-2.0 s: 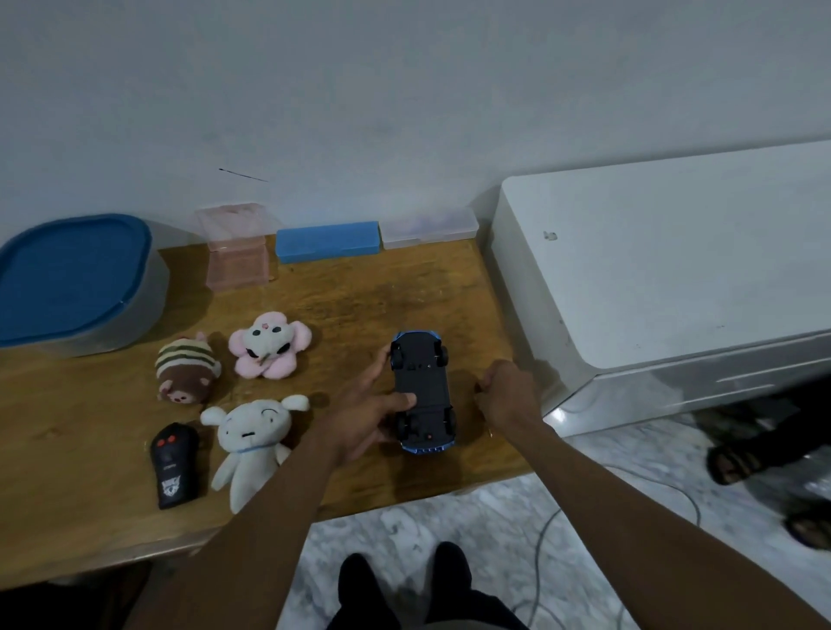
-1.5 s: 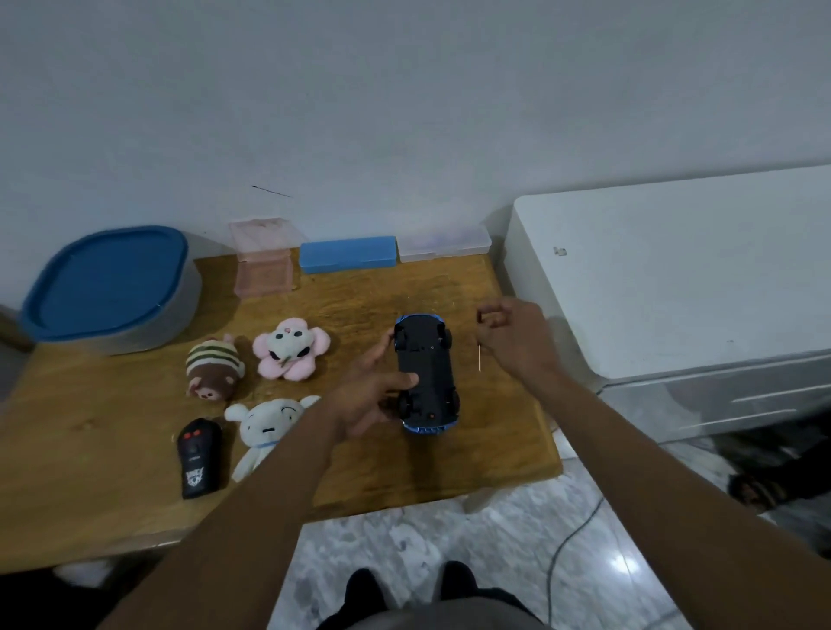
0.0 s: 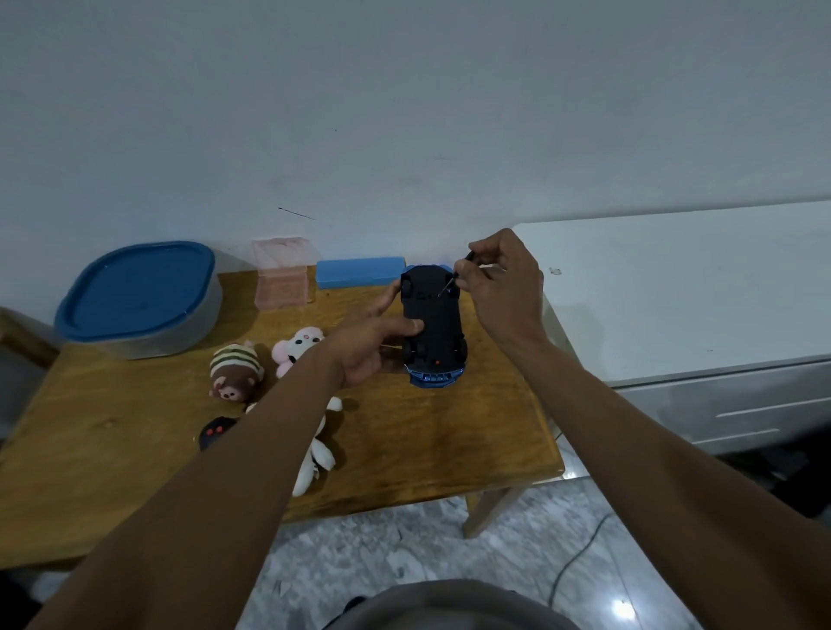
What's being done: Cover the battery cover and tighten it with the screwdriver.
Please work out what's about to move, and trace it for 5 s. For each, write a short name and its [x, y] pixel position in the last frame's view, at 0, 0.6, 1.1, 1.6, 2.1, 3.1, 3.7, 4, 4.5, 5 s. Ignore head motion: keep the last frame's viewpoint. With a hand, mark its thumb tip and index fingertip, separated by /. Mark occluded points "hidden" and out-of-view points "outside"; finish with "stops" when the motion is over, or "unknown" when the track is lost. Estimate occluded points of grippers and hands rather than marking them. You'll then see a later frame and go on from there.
small black screwdriver: [454, 275] [457, 273] [453, 271] hidden hidden [458, 254] hidden hidden hidden [441, 259]
right hand: [463, 263]/[472, 256] [449, 263]/[454, 267] [452, 258]/[456, 251] [443, 259]/[454, 264] [447, 258]/[443, 252] [447, 254]/[457, 247] [449, 254]/[463, 258] [449, 252]/[447, 249] [443, 253]/[438, 240] [436, 257]/[437, 249]

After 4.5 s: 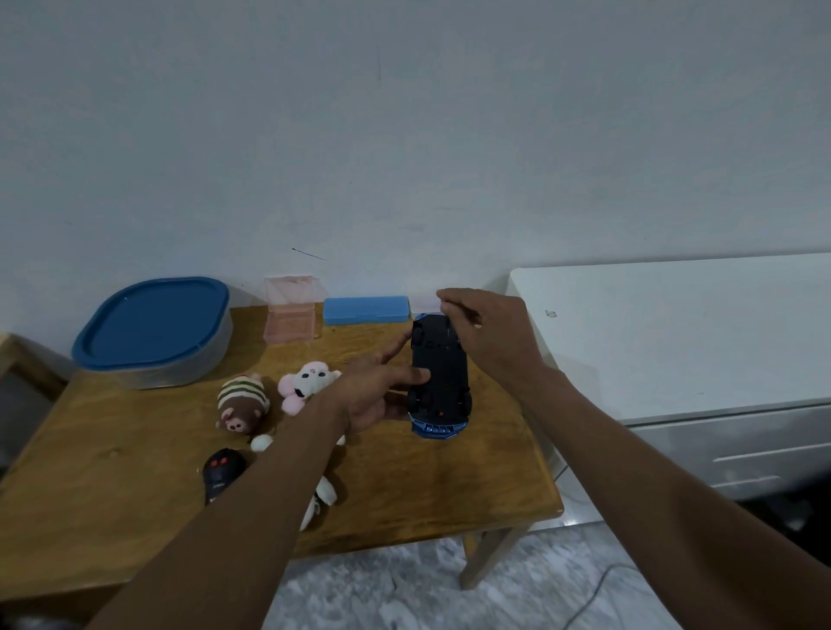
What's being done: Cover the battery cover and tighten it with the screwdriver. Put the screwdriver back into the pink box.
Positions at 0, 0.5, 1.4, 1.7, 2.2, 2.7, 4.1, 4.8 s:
blue toy car: [439, 375] [435, 376] [435, 383] [419, 384] [410, 386] [426, 385] [408, 434] [401, 445]
small black screwdriver: hidden [447, 307] [449, 311] [431, 317] [432, 327] [444, 322] [464, 379] [489, 390]
left hand: [427, 379]/[423, 332] [423, 380]/[418, 332] [419, 385]/[416, 337] [401, 386]/[402, 337] [389, 385]/[394, 338] [415, 388]/[404, 342] [431, 437]/[396, 392] [435, 445]/[388, 410]
right hand: [447, 300]/[443, 288] [440, 303]/[441, 296] [431, 311]/[448, 312] [414, 311]/[436, 297] [413, 318]/[418, 303] [439, 310]/[446, 288] [456, 364]/[458, 352] [483, 378]/[484, 364]

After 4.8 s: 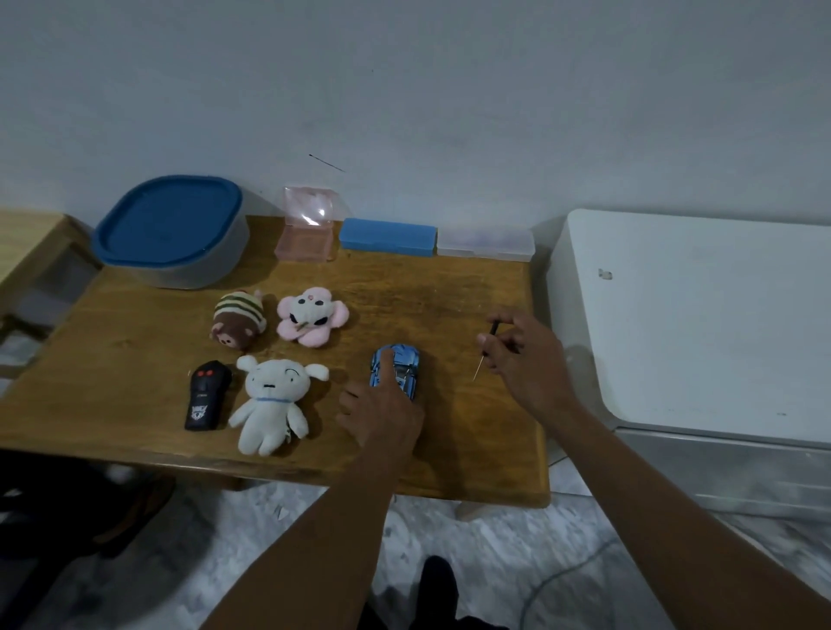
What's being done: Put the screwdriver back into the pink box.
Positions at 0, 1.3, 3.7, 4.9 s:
blue toy car: [393, 383] [362, 346] stops
small black screwdriver: [486, 349] [297, 211] [291, 219] [291, 219]
left hand: [422, 393]/[379, 347] [273, 244]/[277, 238] [270, 239]/[283, 241] [273, 239]/[284, 245]
right hand: [481, 334]/[488, 318] [304, 221]/[301, 215] [315, 248]/[316, 245] [310, 243]/[314, 242]

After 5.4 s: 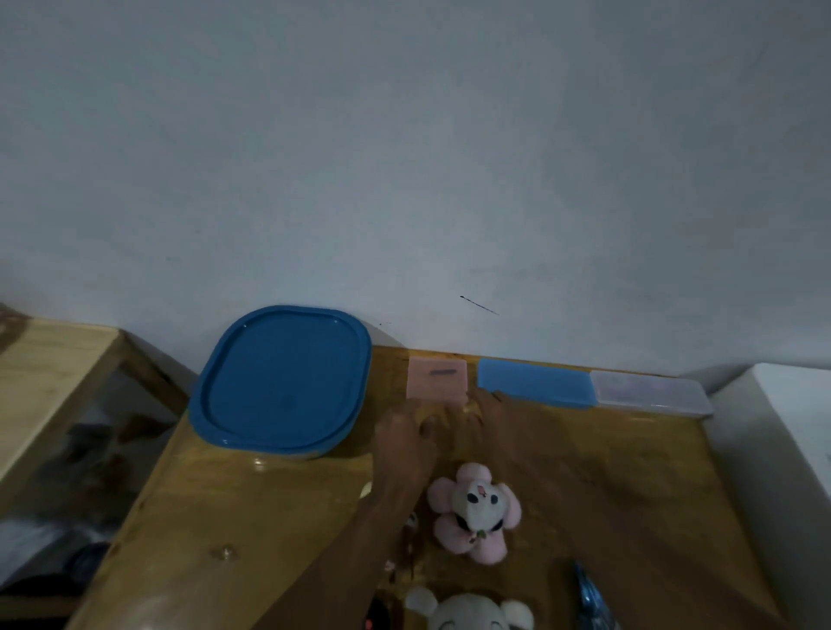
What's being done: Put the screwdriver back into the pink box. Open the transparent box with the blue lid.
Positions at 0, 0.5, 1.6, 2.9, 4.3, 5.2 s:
blue container lid: [282, 378] [282, 378] [304, 381] [298, 375] [222, 613] [223, 605]
left hand: [428, 417]/[426, 402] [314, 439]/[297, 409] [266, 379]/[226, 335] [253, 362]/[231, 312] outside/[106, 558] [122, 587]/[125, 522]
right hand: [468, 405]/[467, 384] [411, 425]/[415, 401] [326, 365]/[374, 342] [326, 352]/[365, 321] [278, 627]/[305, 560] [294, 587]/[324, 552]

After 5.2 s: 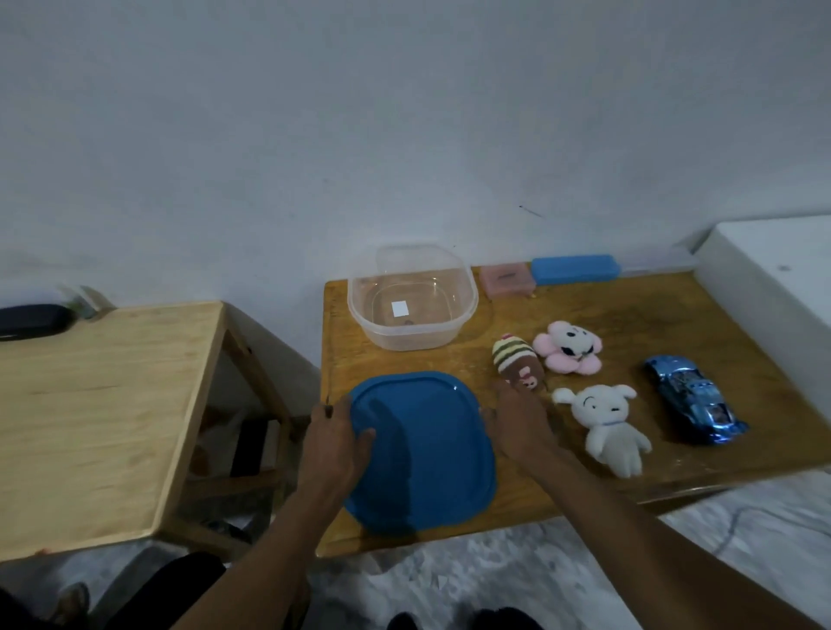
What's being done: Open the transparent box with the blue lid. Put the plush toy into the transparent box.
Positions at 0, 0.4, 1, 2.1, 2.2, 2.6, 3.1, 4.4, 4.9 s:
blue container lid: [418, 451] [436, 451] stops
brown striped plush toy: [517, 362] [517, 362] [520, 356] [530, 287] [508, 276] [422, 286] [415, 290] [398, 294] [398, 294]
pink flower plush toy: [567, 348] [567, 348] [574, 344] [582, 286] [569, 274] [479, 273] [449, 286] [442, 291] [442, 291]
black remote control: [552, 442] [552, 442] [552, 442] [552, 442] [552, 442] [552, 442] [552, 442] [552, 442] [578, 434]
left hand: [372, 425]/[349, 392] [505, 359]/[490, 318] [548, 369]/[520, 323] [565, 301]/[534, 254] [544, 292]/[515, 243] [445, 299]/[425, 253] [429, 297]/[408, 259] [541, 334]/[524, 301] [602, 444]/[578, 402]
right hand: [484, 403]/[491, 384] [561, 334]/[561, 318] [579, 342]/[573, 311] [584, 297]/[583, 264] [573, 285]/[570, 252] [482, 284]/[481, 251] [449, 293]/[445, 266] [566, 323]/[564, 304] [625, 437]/[617, 385]

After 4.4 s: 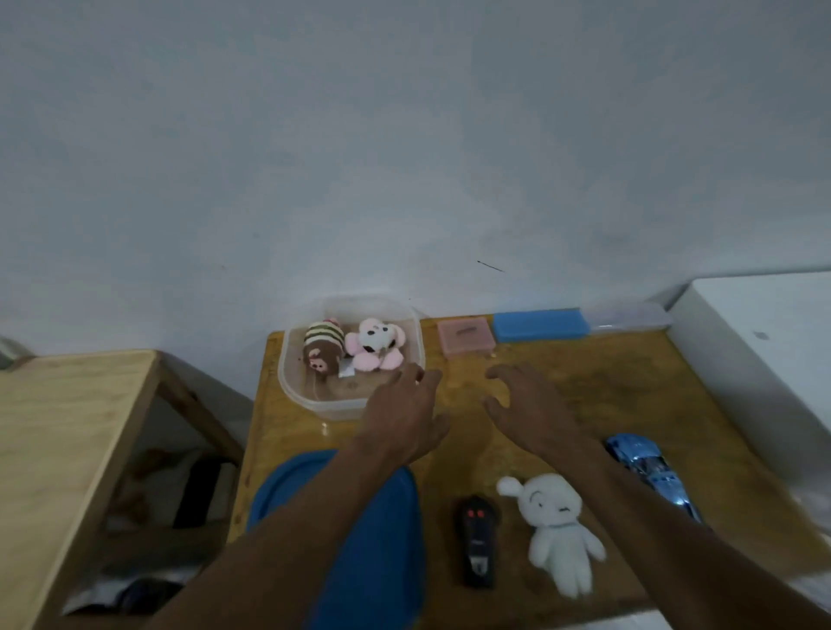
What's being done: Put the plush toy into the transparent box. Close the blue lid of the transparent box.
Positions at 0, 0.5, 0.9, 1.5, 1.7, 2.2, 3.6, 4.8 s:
blue container lid: [340, 552] [340, 552] [340, 552] [340, 552] [340, 552] [340, 552] [340, 552] [326, 496]
white dog plush toy: [557, 529] [548, 526] [544, 523] [440, 377] [395, 347] [367, 366] stops
black remote control: [476, 540] [494, 524] [480, 521] [366, 366] [336, 340] [332, 368] [324, 378] [324, 378]
left hand: [449, 410]/[438, 367] [515, 543]/[494, 488] [500, 547]/[479, 493] [376, 395]/[361, 343] [349, 360]/[333, 310] [338, 367]/[327, 339] [332, 520]/[313, 473] [226, 561]/[215, 495]
right hand: [481, 396]/[484, 370] [541, 537]/[540, 468] [536, 540]/[531, 472] [429, 387]/[430, 327] [380, 356]/[386, 302] [352, 368]/[359, 324] [382, 496]/[392, 457] [391, 533]/[407, 489]

